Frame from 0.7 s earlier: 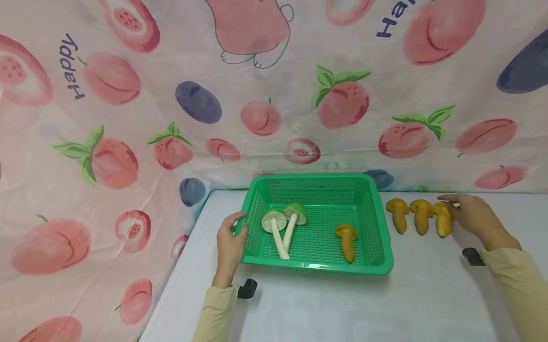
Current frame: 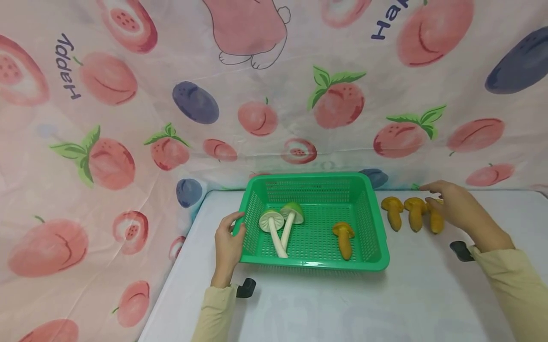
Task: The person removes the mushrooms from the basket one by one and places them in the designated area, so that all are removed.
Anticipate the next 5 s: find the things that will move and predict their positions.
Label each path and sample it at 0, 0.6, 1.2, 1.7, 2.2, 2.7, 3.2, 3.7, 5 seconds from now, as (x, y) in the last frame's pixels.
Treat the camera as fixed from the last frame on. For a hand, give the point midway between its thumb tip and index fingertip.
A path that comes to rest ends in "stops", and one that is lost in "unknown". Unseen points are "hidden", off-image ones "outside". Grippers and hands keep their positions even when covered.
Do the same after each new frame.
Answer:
right hand: (423, 196) (395, 196) (372, 202) (355, 207) (342, 210) (335, 215) (334, 219) (336, 229) (330, 229)

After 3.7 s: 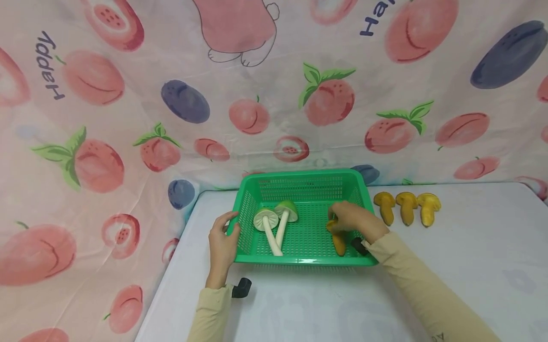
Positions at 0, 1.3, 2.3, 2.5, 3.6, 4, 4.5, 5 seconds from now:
brownish yellow toy mushroom: (337, 236) (330, 235) (349, 217) (360, 213) (398, 205) (411, 208) (429, 211) (443, 212)
right hand: (330, 225) (324, 225) (344, 208) (354, 204) (393, 194) (407, 197) (421, 200) (436, 201)

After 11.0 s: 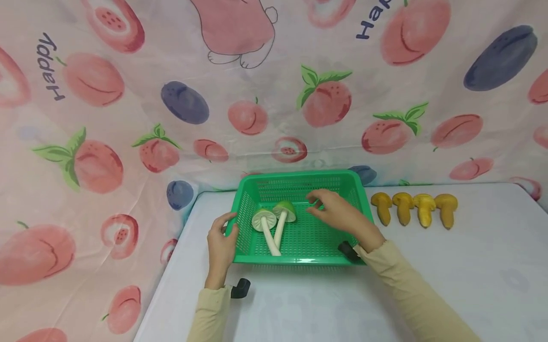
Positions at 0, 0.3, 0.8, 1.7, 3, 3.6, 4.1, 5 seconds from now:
green-capped toy mushroom with white stem: (283, 220) (283, 220) (283, 220) (282, 219) (283, 218) (284, 215) (286, 205) (292, 200)
right hand: (308, 205) (300, 207) (293, 210) (286, 221) (284, 221) (285, 213) (286, 205) (292, 197)

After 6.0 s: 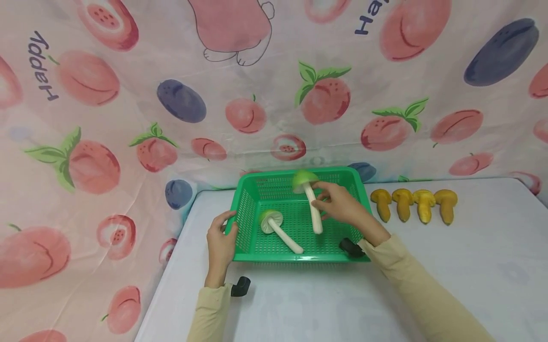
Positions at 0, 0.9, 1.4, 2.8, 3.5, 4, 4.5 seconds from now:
green-capped toy mushroom with white stem: (311, 198) (338, 199) (351, 198) (388, 212) (398, 224) (402, 233) (405, 237)
right hand: (313, 195) (338, 196) (352, 197) (389, 210) (401, 224) (405, 230) (407, 233)

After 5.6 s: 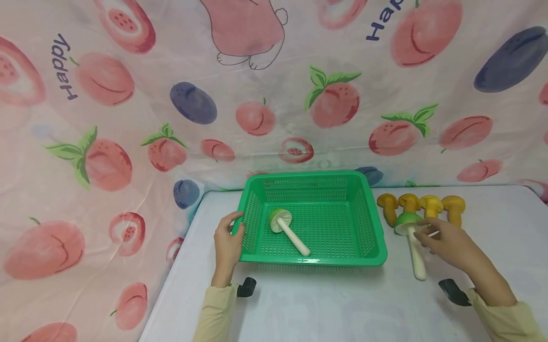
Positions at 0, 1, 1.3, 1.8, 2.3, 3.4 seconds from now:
right hand: (415, 229) (380, 208) (365, 205) (338, 203) (320, 205) (292, 219)

